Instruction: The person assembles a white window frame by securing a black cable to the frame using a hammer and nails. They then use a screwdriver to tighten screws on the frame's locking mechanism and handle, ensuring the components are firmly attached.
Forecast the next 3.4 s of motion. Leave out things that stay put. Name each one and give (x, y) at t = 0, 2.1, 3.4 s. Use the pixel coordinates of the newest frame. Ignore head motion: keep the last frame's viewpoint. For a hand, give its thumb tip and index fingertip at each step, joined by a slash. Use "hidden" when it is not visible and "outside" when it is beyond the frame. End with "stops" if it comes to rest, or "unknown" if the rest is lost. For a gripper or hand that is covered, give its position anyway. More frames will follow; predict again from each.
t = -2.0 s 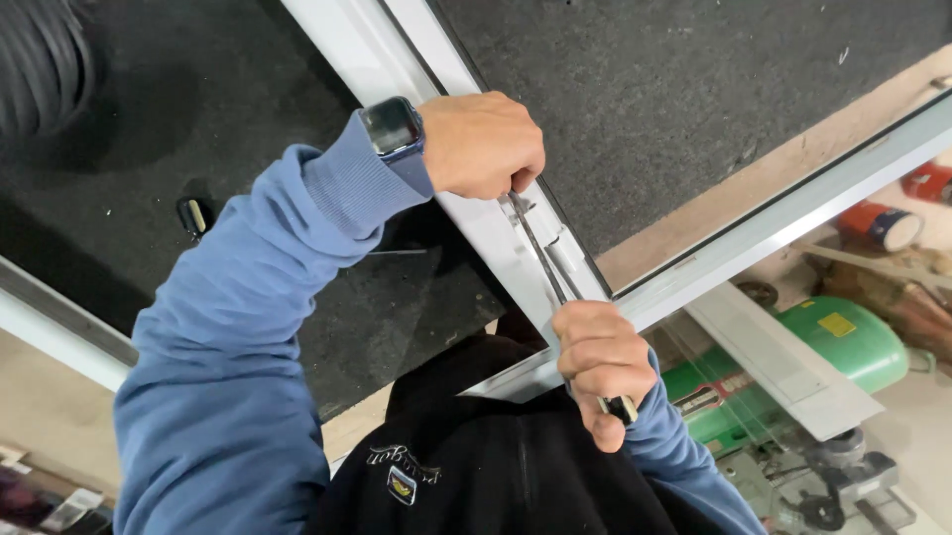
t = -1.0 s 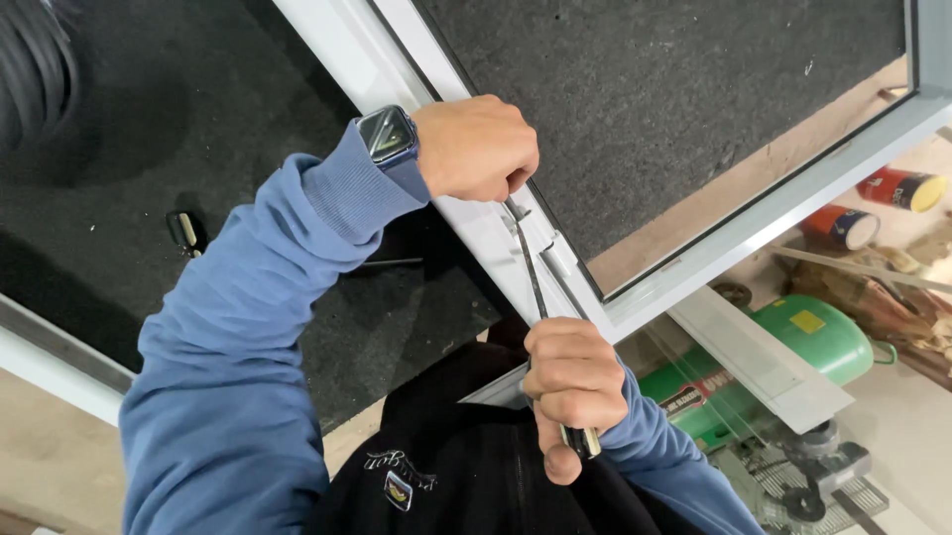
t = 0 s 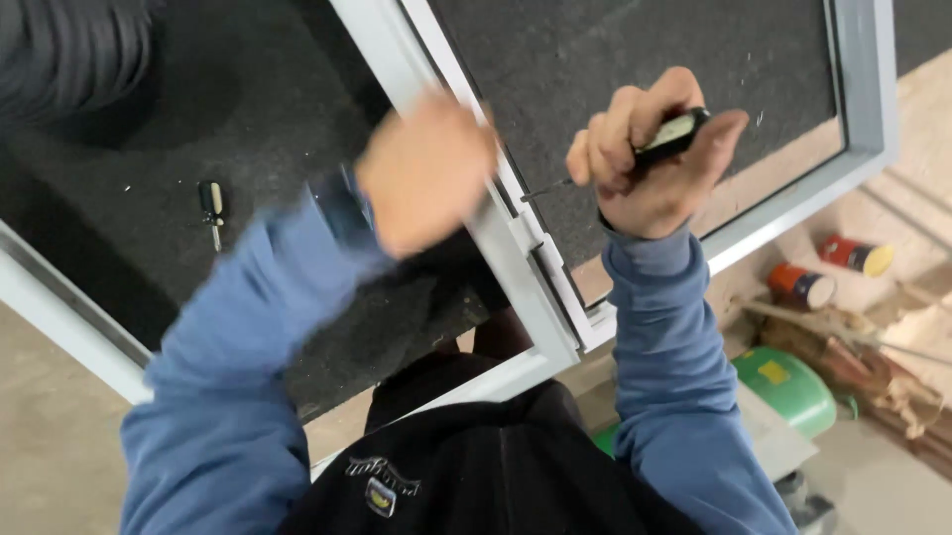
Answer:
long flathead screwdriver with black and cream handle: (617, 160) hidden (550, 316)
black rubber seal strip: (498, 193) (498, 193) (460, 133)
left hand: (477, 183)/(477, 182) (571, 252)/(537, 226) (443, 64)/(448, 61)

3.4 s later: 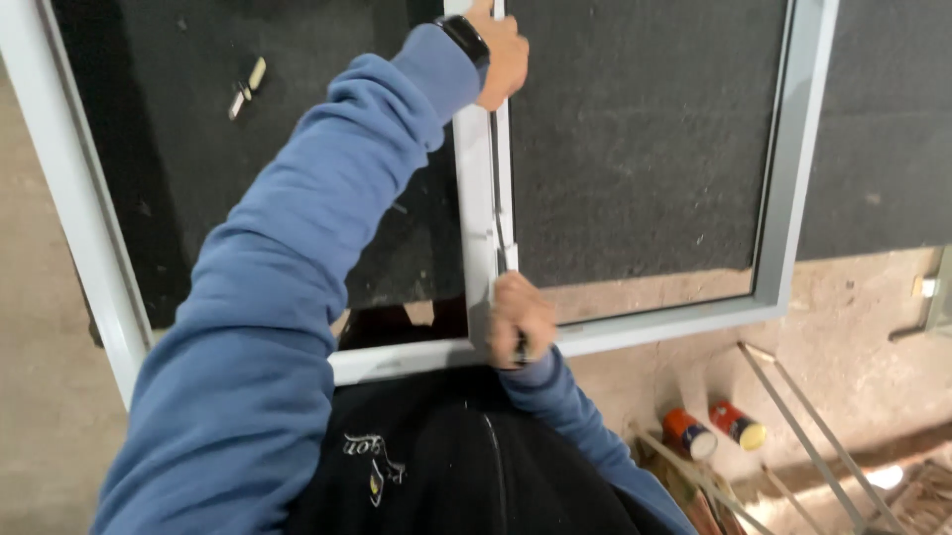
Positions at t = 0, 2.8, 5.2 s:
long flathead screwdriver with black and cream handle: (507, 290) (522, 204) (515, 60)
black rubber seal strip: (492, 126) (494, 22) (490, 11)
left hand: (495, 83)/(499, 83) outside outside
right hand: (502, 304)/(501, 316) (523, 236)/(525, 261) (531, 85)/(528, 105)

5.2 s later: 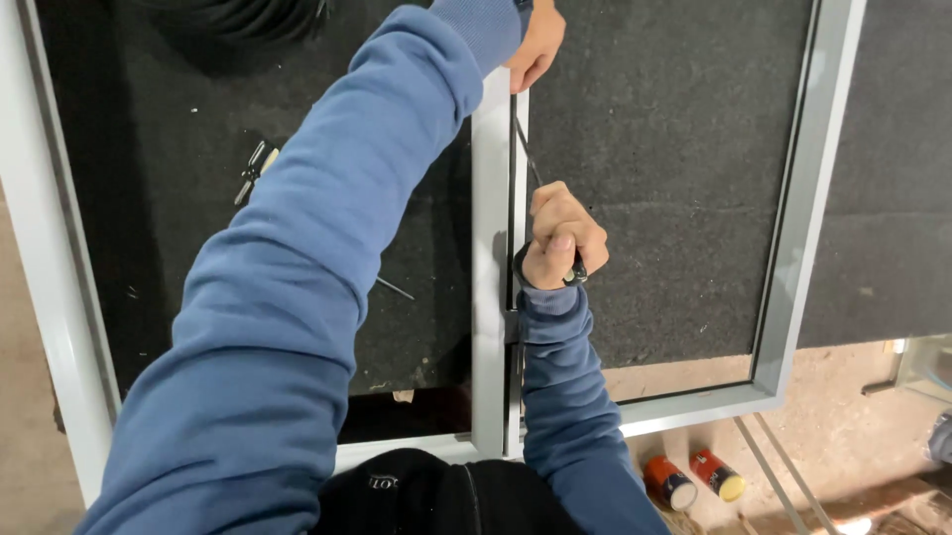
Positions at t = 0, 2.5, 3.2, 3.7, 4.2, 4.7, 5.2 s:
long flathead screwdriver with black and cream handle: (546, 201) (567, 133) hidden hidden (511, 308) (592, 529) outside
black rubber seal strip: (513, 119) (517, 94) (517, 94) (517, 94) (514, 161) (533, 169) (528, 189)
left hand: (507, 71)/(518, 68) (518, 126)/(506, 58) (516, 199)/(479, 133) (516, 184)/(482, 130) (518, 109)/(520, 112) (527, 220)/(526, 227) (520, 262)/(525, 265)
right hand: (563, 233)/(555, 241) (621, 45)/(590, 68) unknown

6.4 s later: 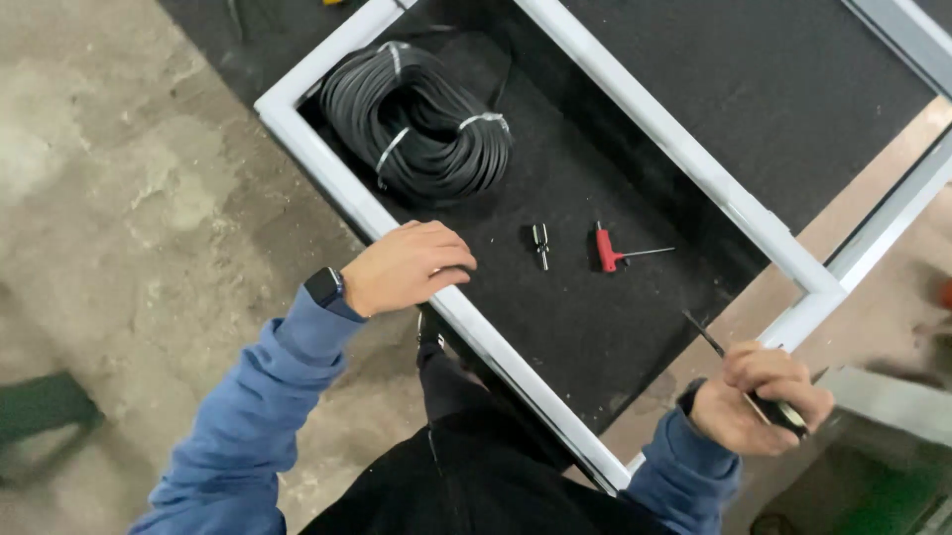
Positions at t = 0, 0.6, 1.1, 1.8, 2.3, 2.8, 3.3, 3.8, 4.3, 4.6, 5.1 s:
long flathead screwdriver with black and cream handle: (747, 376) (699, 232) (704, 68) (696, 85) (629, 27) (621, 8) outside (716, 81) (695, 144) (697, 158) (688, 158)
black rubber seal strip: hidden (640, 62) (644, 93) (651, 86) (657, 85) (643, 85) (628, 77) (629, 65) (636, 80) stops
left hand: (466, 281)/(471, 269) (645, 58)/(647, 62) (635, 101)/(637, 107) (636, 98)/(635, 97) (637, 94)/(647, 102) (622, 88)/(631, 99) (601, 78)/(612, 88) (627, 70)/(643, 81) (622, 91)/(627, 93) stops
right hand: (795, 436)/(779, 385) (767, 292)/(741, 255) (762, 70)/(740, 74) (712, 81)/(715, 88) (598, 10)/(606, 17) outside outside (800, 56)/(757, 84) (795, 142)/(754, 153) (799, 159)/(762, 163) (787, 160)/(756, 166)

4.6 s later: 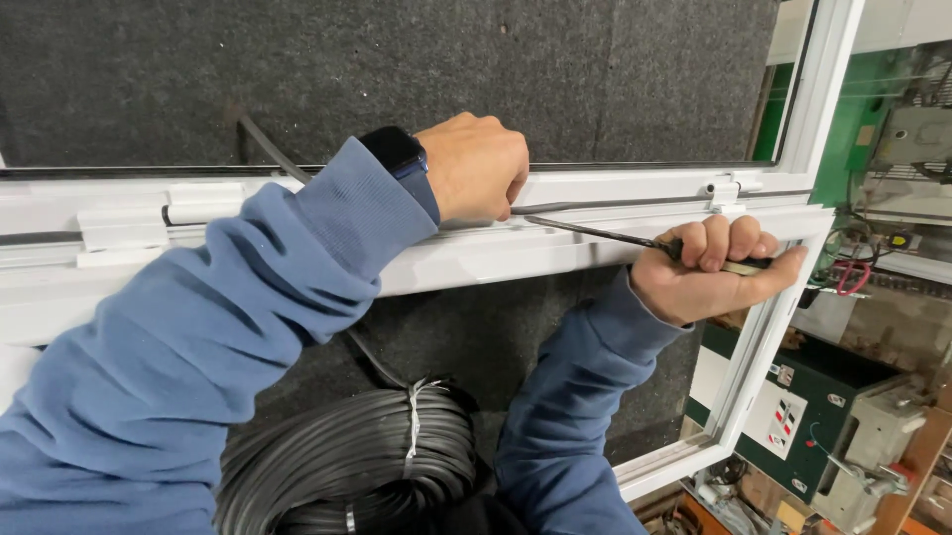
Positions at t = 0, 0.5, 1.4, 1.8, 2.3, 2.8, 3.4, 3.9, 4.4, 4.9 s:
long flathead screwdriver with black and cream handle: (657, 247) (641, 239) (648, 231) (646, 230) (670, 225) (694, 221) (534, 288) (469, 286) (437, 302) (605, 280)
black rubber seal strip: (518, 210) (515, 209) (527, 206) (524, 205) (525, 206) (518, 204) (518, 205) (513, 207) (485, 207) (501, 195)
left hand: (499, 215)/(497, 203) (502, 220)/(495, 201) (505, 212)/(549, 209) (504, 212)/(556, 206) (495, 213)/(561, 200) (486, 214)/(550, 194) (483, 219)/(555, 201) (489, 217)/(548, 224) (473, 233)/(515, 225) (499, 215)/(522, 202)
right hand: (812, 252)/(761, 256) (787, 239)/(744, 244) (785, 221)/(729, 249) (781, 223)/(741, 223) (763, 207)/(789, 190) (825, 214)/(809, 196) (552, 239)/(552, 262) (435, 230)/(449, 266) (404, 257)/(424, 300) (661, 268)/(652, 287)

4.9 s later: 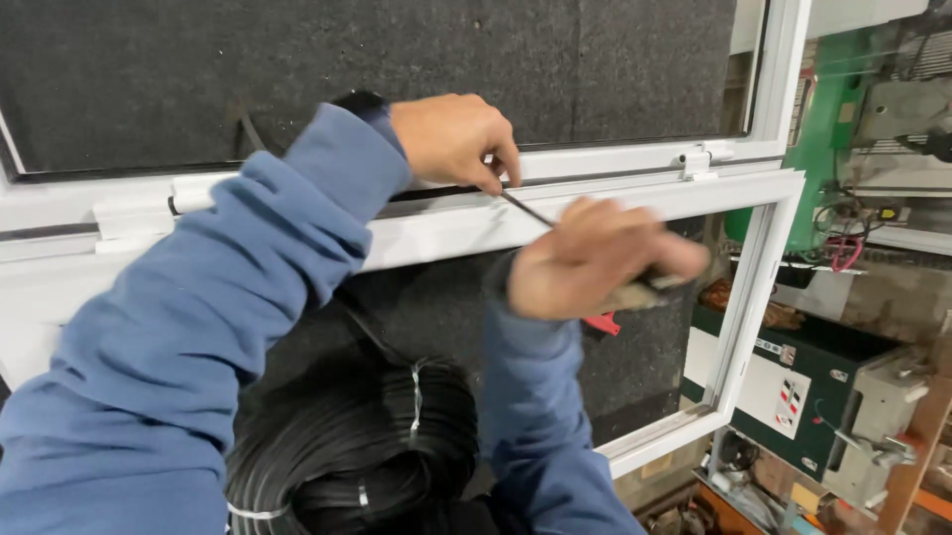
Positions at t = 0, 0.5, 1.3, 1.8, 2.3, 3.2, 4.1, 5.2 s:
long flathead screwdriver with black and cream handle: (588, 247) (652, 208) (702, 206) (659, 212) (645, 209) (751, 223) (665, 278) (525, 480)
black rubber seal strip: (491, 186) (525, 185) (531, 185) (531, 189) (528, 186) (545, 184) (447, 195) (369, 362)
left hand: (490, 204)/(511, 191) (531, 181)/(517, 172) (514, 186)/(515, 182) (512, 181)/(536, 179) (507, 180)/(529, 175) (529, 173)/(533, 176) (390, 202)/(389, 190) (73, 435)/(69, 391)
right hand: (636, 230)/(631, 251) (770, 190)/(725, 194) (839, 225)/(779, 229) (805, 219)/(743, 208) (793, 222)/(740, 201) (896, 263)/(839, 223) (784, 287)/(752, 277) (477, 478)/(497, 455)

